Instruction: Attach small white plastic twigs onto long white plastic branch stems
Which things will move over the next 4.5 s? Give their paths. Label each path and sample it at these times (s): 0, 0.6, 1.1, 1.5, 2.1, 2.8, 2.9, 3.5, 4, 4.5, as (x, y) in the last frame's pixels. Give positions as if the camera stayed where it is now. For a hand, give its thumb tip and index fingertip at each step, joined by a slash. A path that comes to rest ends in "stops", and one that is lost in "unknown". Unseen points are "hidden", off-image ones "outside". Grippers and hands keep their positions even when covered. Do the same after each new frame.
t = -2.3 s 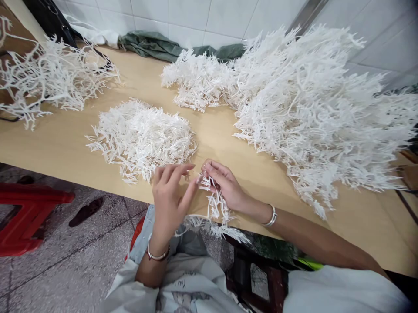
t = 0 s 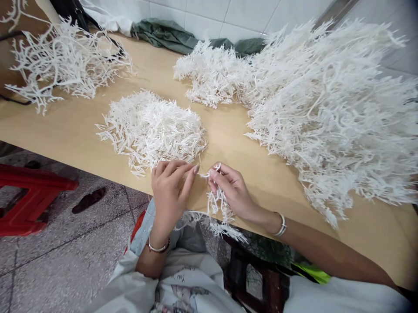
long white plastic branch stem with twigs: (219, 207) (219, 208) (218, 237) (218, 212) (215, 208) (209, 206) (208, 206) (199, 198) (213, 209) (206, 209)
small white plastic twig: (198, 171) (206, 186) (199, 201) (194, 169) hidden hidden hidden hidden hidden hidden
left hand: (195, 171)/(198, 169) (208, 189)/(207, 196) (197, 200)/(181, 213) (194, 171)/(188, 175) (201, 179)/(203, 191) (194, 180)/(195, 186) (189, 177)/(191, 181) (193, 180)/(192, 169) (134, 178)/(207, 183) (207, 193)/(196, 193)
right hand: (210, 169)/(211, 182) (209, 183)/(211, 188) (214, 201)/(238, 215) (214, 169)/(215, 185) (216, 178)/(197, 177) (222, 184)/(203, 193) (228, 200)/(201, 190) (208, 200)/(196, 201) (228, 193)/(225, 206) (234, 182)/(208, 179)

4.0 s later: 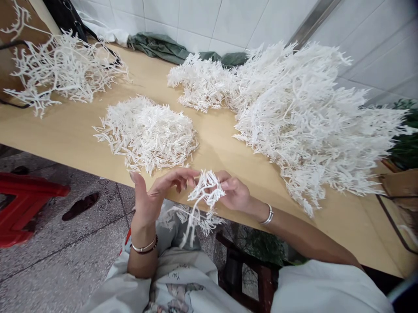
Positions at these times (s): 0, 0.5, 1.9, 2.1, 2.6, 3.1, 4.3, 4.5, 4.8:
long white plastic branch stem with twigs: (202, 200) (196, 199) (199, 211) (199, 215) (200, 219) (213, 221) (209, 202) stops
left hand: (131, 171)/(197, 177) (197, 185)/(188, 186) (199, 187)/(187, 202) (195, 190)/(179, 209) (196, 186)/(179, 204) (175, 173)/(163, 194) (186, 167)/(179, 177) (189, 170)/(188, 168) (200, 181)/(198, 189)
right hand: (215, 184)/(213, 197) (218, 173)/(198, 174) (197, 189)/(201, 200) (196, 197)/(199, 209) (195, 202)/(200, 210) (210, 200)/(218, 211) (201, 174)/(208, 184) stops

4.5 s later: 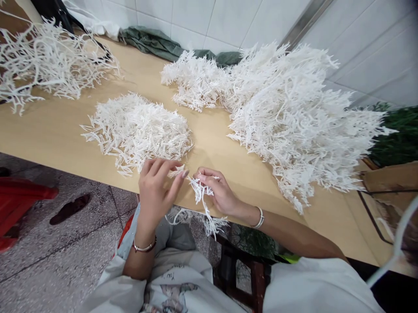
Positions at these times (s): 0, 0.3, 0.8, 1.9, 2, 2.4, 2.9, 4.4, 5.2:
long white plastic branch stem with twigs: (204, 203) (205, 205) (191, 203) (206, 211) (206, 211) (207, 209) (203, 212) (213, 214) (204, 206)
left hand: (184, 171)/(183, 169) (195, 183)/(193, 190) (177, 172)/(171, 189) (181, 169)/(179, 183) (181, 167)/(179, 177) (183, 167)/(175, 171) (178, 166)/(182, 167) (178, 175)/(177, 179) (183, 176)/(181, 162)
right hand: (196, 175)/(200, 185) (198, 174)/(202, 186) (193, 180)/(196, 192) (206, 181)/(213, 196) (206, 180)/(212, 193) (204, 181)/(210, 194) (203, 182)/(210, 195) (215, 180)/(225, 191) (208, 170)/(215, 182)

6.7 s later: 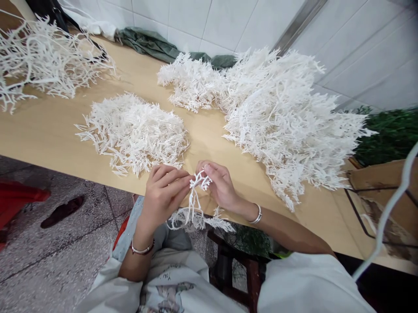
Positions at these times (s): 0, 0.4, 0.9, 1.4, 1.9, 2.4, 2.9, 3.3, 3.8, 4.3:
long white plastic branch stem with twigs: (198, 203) (205, 223) (200, 207) (196, 201) (199, 205) (194, 202) (198, 204) (189, 209) (191, 208) (193, 213)
left hand: (189, 185)/(196, 181) (191, 225)/(190, 235) (167, 170)/(167, 186) (171, 167)/(169, 167) (199, 188)/(193, 188) (185, 180)/(182, 183) (196, 186)/(195, 189) (188, 184)/(189, 187) (187, 188)/(192, 186) (182, 183)/(192, 173)
right hand: (202, 166)/(202, 182) (192, 209)/(211, 214) (197, 174)/(205, 189) (192, 166)/(199, 175) (194, 164)/(198, 178) (222, 191)/(202, 186) (200, 194)/(213, 183) (216, 190)/(197, 179) (191, 194)/(189, 195) (196, 186)/(198, 188)

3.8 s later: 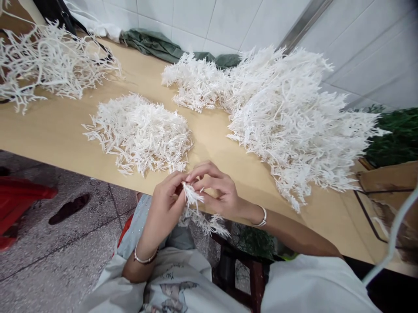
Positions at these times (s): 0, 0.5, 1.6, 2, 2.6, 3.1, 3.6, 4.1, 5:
long white plastic branch stem with twigs: (195, 207) (197, 212) (192, 210) (192, 211) (191, 211) (191, 213) (190, 211) (190, 208) (203, 211)
left hand: (191, 187)/(196, 186) (186, 182)/(196, 172) (187, 179)/(190, 185) (194, 186)/(190, 186) (188, 178)/(186, 193) (196, 189)/(190, 188) (188, 182)/(187, 185) (184, 175)/(187, 177) (181, 174)/(178, 171)
right hand: (195, 193)/(193, 194) (200, 185)/(202, 187) (195, 177)/(198, 184) (196, 176)/(202, 186) (196, 179)/(198, 188) (190, 181)/(195, 183) (195, 182)/(193, 186) (189, 183)/(191, 191) (208, 195)/(203, 202)

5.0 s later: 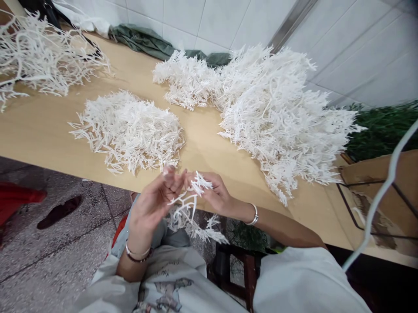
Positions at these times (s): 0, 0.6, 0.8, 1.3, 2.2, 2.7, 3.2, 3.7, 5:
long white plastic branch stem with twigs: (192, 207) (184, 217) (189, 212) (188, 208) (191, 229) (183, 213) (188, 212) (182, 215) (215, 229)
left hand: (172, 171)/(168, 169) (162, 163)/(169, 156) (161, 163)/(168, 155) (162, 166)/(171, 148) (165, 177)/(159, 202) (164, 163)/(165, 155) (190, 190)/(174, 184) (181, 175)/(172, 190) (175, 173)/(166, 202)
right hand: (197, 191)/(193, 198) (189, 172)/(193, 184) (189, 170)/(193, 181) (185, 173)/(191, 184) (188, 203)/(193, 212) (177, 185)/(185, 195) (177, 189)/(191, 192) (180, 184)/(189, 194) (202, 196)/(216, 213)

